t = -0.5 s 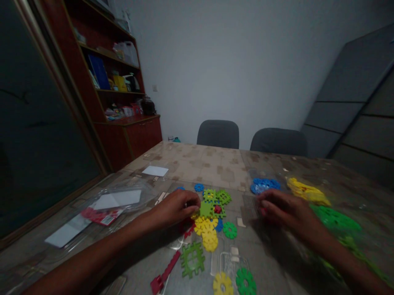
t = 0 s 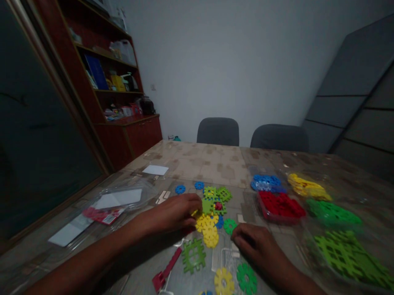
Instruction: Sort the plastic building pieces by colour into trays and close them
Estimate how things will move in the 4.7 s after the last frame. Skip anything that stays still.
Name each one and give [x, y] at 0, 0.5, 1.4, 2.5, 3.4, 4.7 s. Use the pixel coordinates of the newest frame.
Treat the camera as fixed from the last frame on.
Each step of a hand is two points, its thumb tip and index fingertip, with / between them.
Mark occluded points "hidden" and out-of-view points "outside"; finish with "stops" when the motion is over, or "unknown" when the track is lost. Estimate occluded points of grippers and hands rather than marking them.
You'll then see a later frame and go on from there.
lime green square grid piece: [193, 256] [193, 256] [188, 248] [204, 209] [203, 212] hidden
left hand: [197, 223]/[201, 219] [192, 251]/[201, 239] [186, 206]/[190, 204] [185, 207]/[189, 205] [187, 209]/[190, 208] [189, 209]/[190, 207]
right hand: [236, 238]/[235, 246] [236, 238]/[233, 245] [193, 261]/[192, 253] [202, 221]/[202, 203] [203, 224]/[201, 201] [368, 247]/[347, 218]

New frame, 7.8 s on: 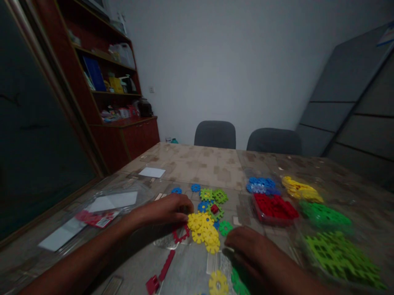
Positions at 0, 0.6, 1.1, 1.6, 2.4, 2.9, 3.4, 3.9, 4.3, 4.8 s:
small bunch of yellow gears: [212, 238] [216, 234] [217, 240] [217, 244] [217, 248] [220, 249] [296, 179] [327, 182] hidden hidden
right hand: [236, 256]/[225, 258] [220, 238]/[215, 228] [224, 236]/[228, 238] [224, 261]/[215, 236] [224, 267]/[215, 240] [225, 262]/[219, 246] [289, 179]/[294, 179] [325, 177]/[327, 181] [327, 179]/[325, 180] [281, 195]/[273, 193]

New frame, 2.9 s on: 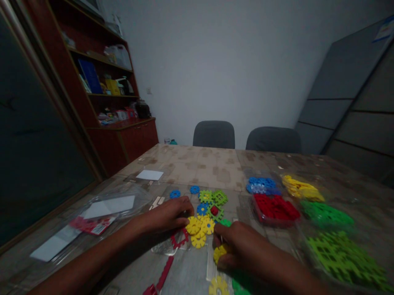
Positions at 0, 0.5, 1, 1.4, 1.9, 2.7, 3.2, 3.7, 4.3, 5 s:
small bunch of yellow gears: [220, 254] [296, 179] [328, 181] hidden hidden hidden hidden hidden hidden hidden
stack of yellow gears: [198, 225] [198, 225] [198, 225] [198, 225] [198, 225] [198, 225] [198, 225] [199, 242] [198, 235] [197, 237]
right hand: [226, 267]/[220, 250] [289, 179]/[295, 178] [326, 175]/[328, 180] [328, 178]/[326, 179] [282, 196]/[273, 194] [213, 254]/[207, 243] [216, 246]/[207, 240] [204, 252]/[203, 243] [201, 246]/[197, 225] [203, 248]/[201, 236]

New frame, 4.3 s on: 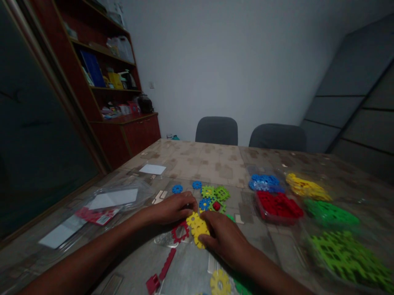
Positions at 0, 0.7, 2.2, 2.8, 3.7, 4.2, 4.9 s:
stack of yellow gears: [199, 229] [199, 231] [308, 185] hidden hidden hidden hidden
yellow gear piece: [220, 284] [220, 284] [220, 284] [218, 286] [221, 242] [224, 245] [224, 245]
large green gear piece: [242, 288] [242, 288] [242, 288] [242, 288] [242, 288] [242, 288] [242, 264]
large green gear piece: hidden hidden hidden hidden [225, 255] [227, 240] [224, 233]
left hand: [192, 212]/[196, 214] [193, 212]/[195, 214] [191, 211]/[194, 213] [190, 218]/[196, 213] [193, 237]/[201, 230] [196, 235]/[203, 230] [198, 232]/[202, 228]
right hand: [202, 240]/[199, 219] [204, 241]/[203, 231] [314, 173]/[310, 176] outside/[216, 282] [233, 269]/[225, 255] [235, 235]/[232, 245] [254, 281]/[237, 253]

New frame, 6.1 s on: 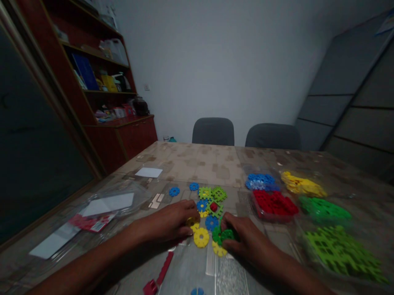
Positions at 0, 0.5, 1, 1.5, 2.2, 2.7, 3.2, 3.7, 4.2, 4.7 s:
large green gear piece: [227, 235] [283, 197] [339, 193] hidden hidden hidden hidden hidden hidden hidden
large green gear piece: [219, 235] [273, 196] [329, 192] hidden hidden hidden hidden hidden hidden hidden
small green gear piece: [226, 222] [226, 222] [226, 222] [226, 222] [225, 221] [228, 226] [217, 254] [216, 260] [294, 184] hidden
blue gear piece: [174, 192] [174, 192] [174, 192] [174, 192] [173, 191] [182, 205] [188, 220] stops
left hand: [191, 232]/[199, 227] [191, 231]/[199, 227] [193, 230]/[199, 225] [192, 229]/[200, 226] [176, 195]/[180, 194] [181, 205]/[184, 203] [184, 220]/[192, 214] [185, 218]/[192, 214] stops
right hand: [230, 246]/[225, 236] [279, 202]/[278, 196] [327, 191]/[332, 191] [325, 190]/[319, 189] [229, 230]/[223, 217] [233, 230]/[229, 224] [225, 262]/[211, 252] [224, 266]/[219, 271] [297, 188]/[287, 187] [340, 188]/[337, 189]

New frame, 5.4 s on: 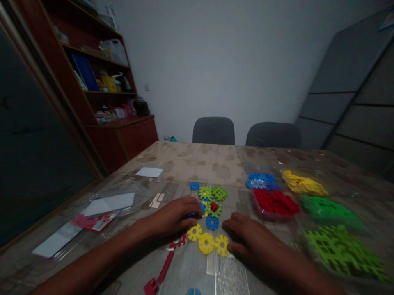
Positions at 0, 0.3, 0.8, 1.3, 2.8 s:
blue gear piece: [191, 214] [190, 216] [188, 221] [186, 225] [186, 225]
blue gear piece: [201, 208] [200, 209] [201, 215] [196, 200] [182, 217]
left hand: [198, 223]/[204, 220] [198, 220]/[205, 207] [202, 221]/[204, 215] [195, 202]/[195, 200] [177, 230]/[185, 216]
right hand: [233, 247]/[225, 237] [224, 247]/[219, 229] [222, 232]/[220, 231] [225, 230]/[220, 232] [228, 233]/[221, 232]

